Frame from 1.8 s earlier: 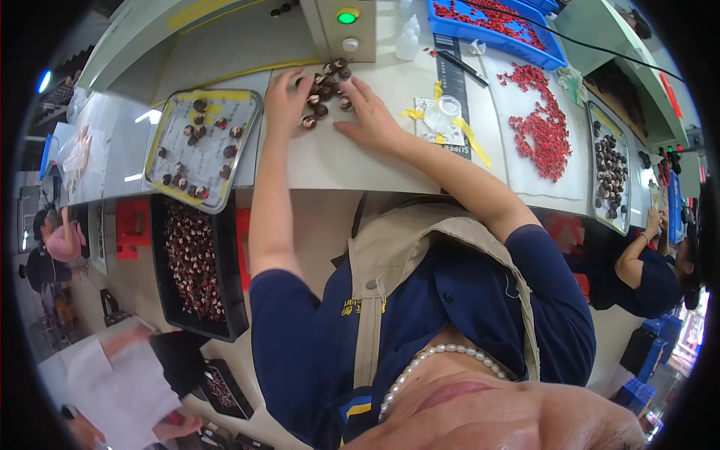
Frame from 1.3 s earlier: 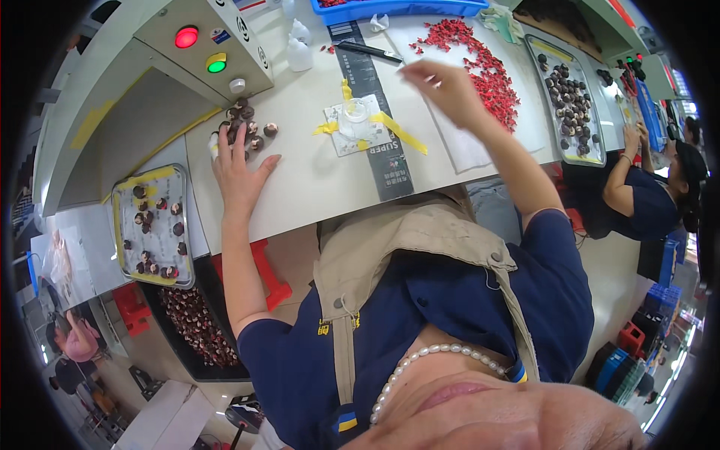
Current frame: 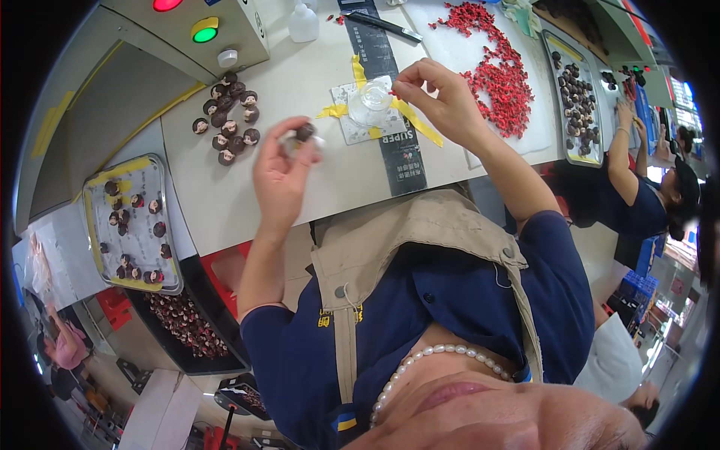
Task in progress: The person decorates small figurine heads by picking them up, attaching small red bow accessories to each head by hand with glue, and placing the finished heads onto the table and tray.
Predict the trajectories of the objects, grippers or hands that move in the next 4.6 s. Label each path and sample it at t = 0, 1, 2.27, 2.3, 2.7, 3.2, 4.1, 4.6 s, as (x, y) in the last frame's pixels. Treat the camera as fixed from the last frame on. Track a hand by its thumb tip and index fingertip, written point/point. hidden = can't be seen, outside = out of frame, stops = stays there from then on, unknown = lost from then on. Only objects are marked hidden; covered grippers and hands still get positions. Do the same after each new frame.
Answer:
brown-haired figurine head: (304, 133) (372, 133) (381, 135) (382, 134) (409, 141) (380, 130) (250, 159) (144, 203)
small red bow: (393, 92) (382, 96) (388, 132) (389, 132) (418, 138) hidden hidden hidden
left hand: (312, 142)/(307, 121) (366, 139)/(367, 113) (388, 144)/(381, 119) (390, 143)/(383, 118) (417, 144)/(413, 122) (383, 135)/(374, 107) (231, 167)/(237, 137) (149, 189)/(140, 193)
right hand: (398, 90)/(401, 85) (390, 94)/(393, 91) (394, 135)/(407, 134) (394, 135)/(409, 134) (427, 141)/(425, 138) (461, 102)/(471, 96) (461, 92)/(461, 85) (471, 99)/(468, 92)

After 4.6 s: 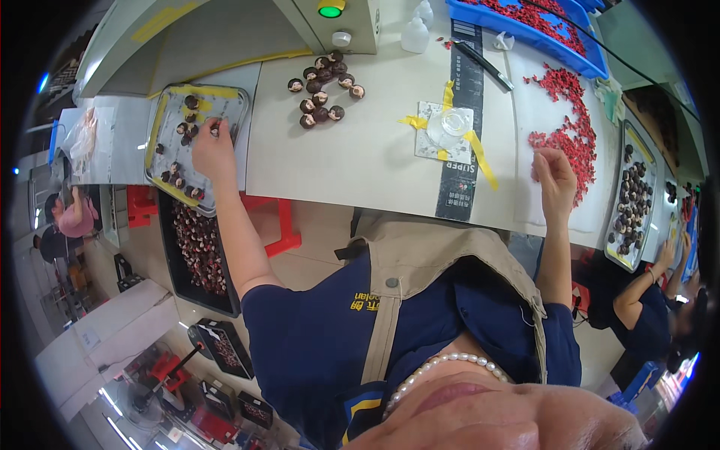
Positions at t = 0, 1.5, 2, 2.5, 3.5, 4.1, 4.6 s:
brown-haired figurine head: (295, 85) (426, 159) (436, 152) (445, 160) (455, 161) (419, 148) (203, 125)
small red bow: (536, 151) (454, 115) (458, 146) (453, 158) (464, 161) hidden hidden
left hand: (226, 118)/(217, 118) (421, 163)/(428, 144) (429, 156)/(437, 135) (441, 162)/(446, 145) (457, 170)/(459, 147) (423, 146)/(417, 125) (211, 121)/(202, 121)
right hand: (537, 158)/(537, 150) (462, 113)/(466, 113) (463, 141)/(468, 140) (460, 155)/(466, 154) (469, 167)/(480, 170) (528, 149)/(533, 147) (531, 142)/(535, 137)

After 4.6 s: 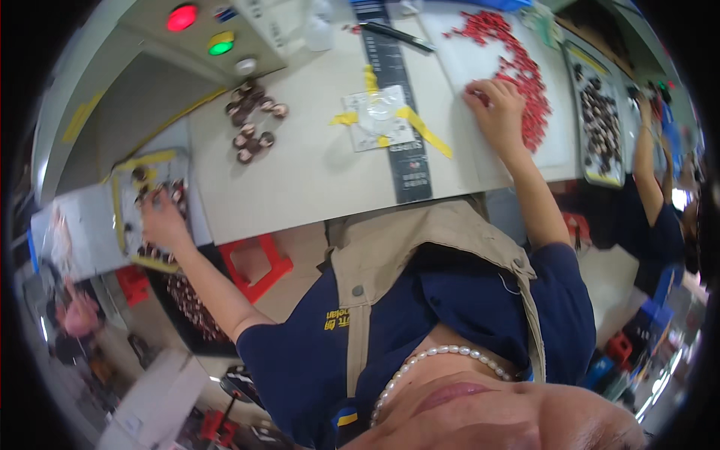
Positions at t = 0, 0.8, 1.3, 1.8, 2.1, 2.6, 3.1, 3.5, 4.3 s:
brown-haired figurine head: (233, 109) (244, 121) (360, 130) (363, 138) (353, 133) (353, 151) (356, 154) (360, 153) (378, 147)
small red bow: hidden hidden (468, 80) (464, 74) (448, 93) (401, 106) (379, 97) (382, 95) (384, 142)
left hand: (161, 191)/(152, 194) (234, 125)/(230, 106) (352, 136)/(357, 113) (362, 155)/(357, 118) (340, 138)/(352, 118) (340, 153)/(351, 132) (345, 160)/(353, 137) (353, 159)/(358, 134) (381, 156)/(375, 128)
right hand: (470, 95)/(472, 89) (473, 86)/(475, 82) (478, 82)/(477, 80) (468, 80)/(469, 76) (454, 93)/(448, 89) (408, 101)/(409, 97) (387, 95)/(396, 95) (389, 97)/(396, 94) (392, 141)/(401, 137)

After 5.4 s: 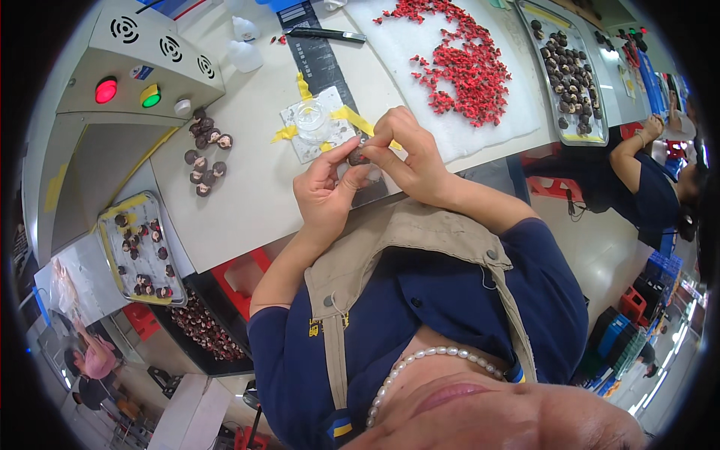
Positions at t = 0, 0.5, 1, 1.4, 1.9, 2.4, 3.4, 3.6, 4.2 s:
brown-haired figurine head: (358, 156) (296, 168) (145, 216) hidden hidden hidden hidden hidden hidden
brown-haired figurine head: (191, 156) (191, 156) (191, 156) (165, 155) (282, 155) (307, 167) (318, 152) (322, 148) (315, 145)
small red bow: hidden hidden (409, 63) (388, 89) (357, 118) (317, 106) (328, 144) (328, 143) (323, 141)
left hand: (364, 167)/(355, 138) (304, 161)/(295, 144) (151, 214)/(140, 207) (171, 155)/(168, 142) (277, 159)/(280, 132) (306, 168)/(309, 147) (319, 157)/(317, 135) (323, 154)/(318, 131) (325, 151)/(313, 127)
right hand: (367, 153)/(379, 151) (414, 77)/(416, 71) (412, 72)/(413, 69) (406, 78)/(385, 79) (366, 117)/(357, 112) (321, 102)/(328, 100) (329, 135)/(338, 131) (329, 139)/(339, 134) (328, 132)/(338, 130)

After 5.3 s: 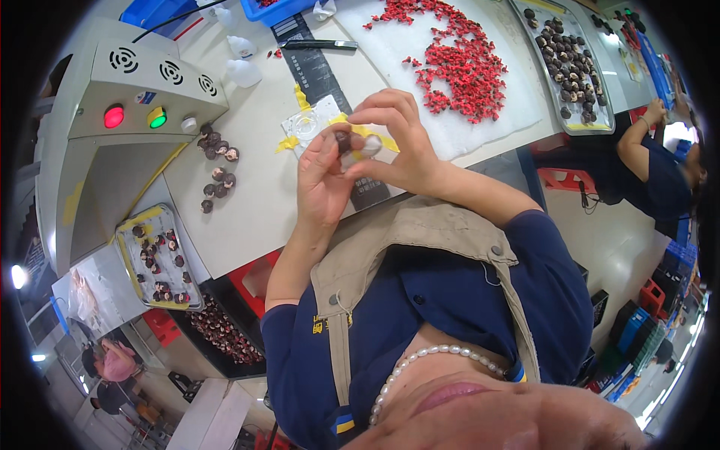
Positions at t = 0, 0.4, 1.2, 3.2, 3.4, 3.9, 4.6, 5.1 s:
brown-haired figurine head: (342, 141) (147, 245) hidden hidden hidden hidden hidden hidden
brown-haired figurine head: (210, 153) (210, 153) (196, 155) (325, 152) (320, 152) (330, 140) (356, 142) (362, 139)
small red bow: hidden hidden (369, 102) (334, 148) (328, 147) (328, 136) hidden hidden
left hand: (325, 143)/(344, 124) (155, 242)/(151, 239) (211, 155)/(205, 144) (328, 156)/(317, 136) (326, 158)/(315, 138) (314, 140)/(336, 120) (322, 141)/(354, 127) (345, 145)/(353, 110)
right hand: (351, 165)/(354, 121) (413, 63)/(422, 57) (375, 99)/(372, 91) (334, 138)/(347, 135) (331, 142)/(343, 141) (332, 151)/(331, 124) (347, 160)/(347, 119) (350, 169)/(341, 126)

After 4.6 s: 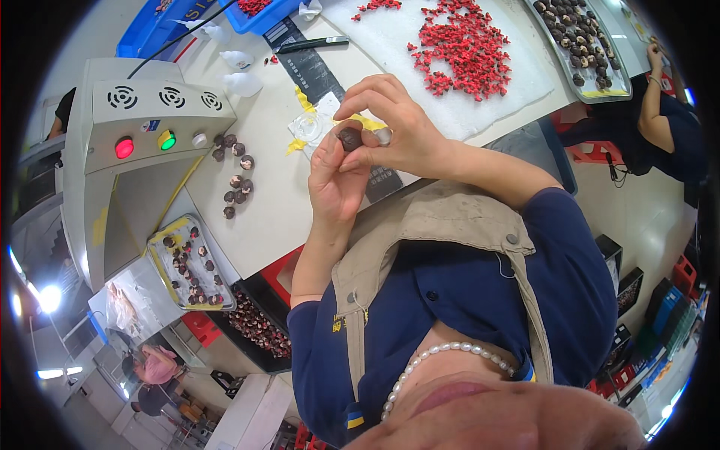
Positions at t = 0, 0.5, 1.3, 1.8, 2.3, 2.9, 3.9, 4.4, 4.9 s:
brown-haired figurine head: (350, 138) (356, 134) (371, 148) (390, 158) stops
small red bow: hidden hidden (372, 158) (390, 165) (395, 165) stops
left hand: (322, 140)/(353, 122) (342, 142)/(350, 105) (396, 180)/(333, 117) (409, 180)/(378, 135) (410, 175)/(386, 135) stops
right hand: (350, 156)/(342, 116) (353, 164)/(338, 124) (371, 164)/(357, 140) (392, 176)/(378, 147) (393, 170)/(382, 150) stops

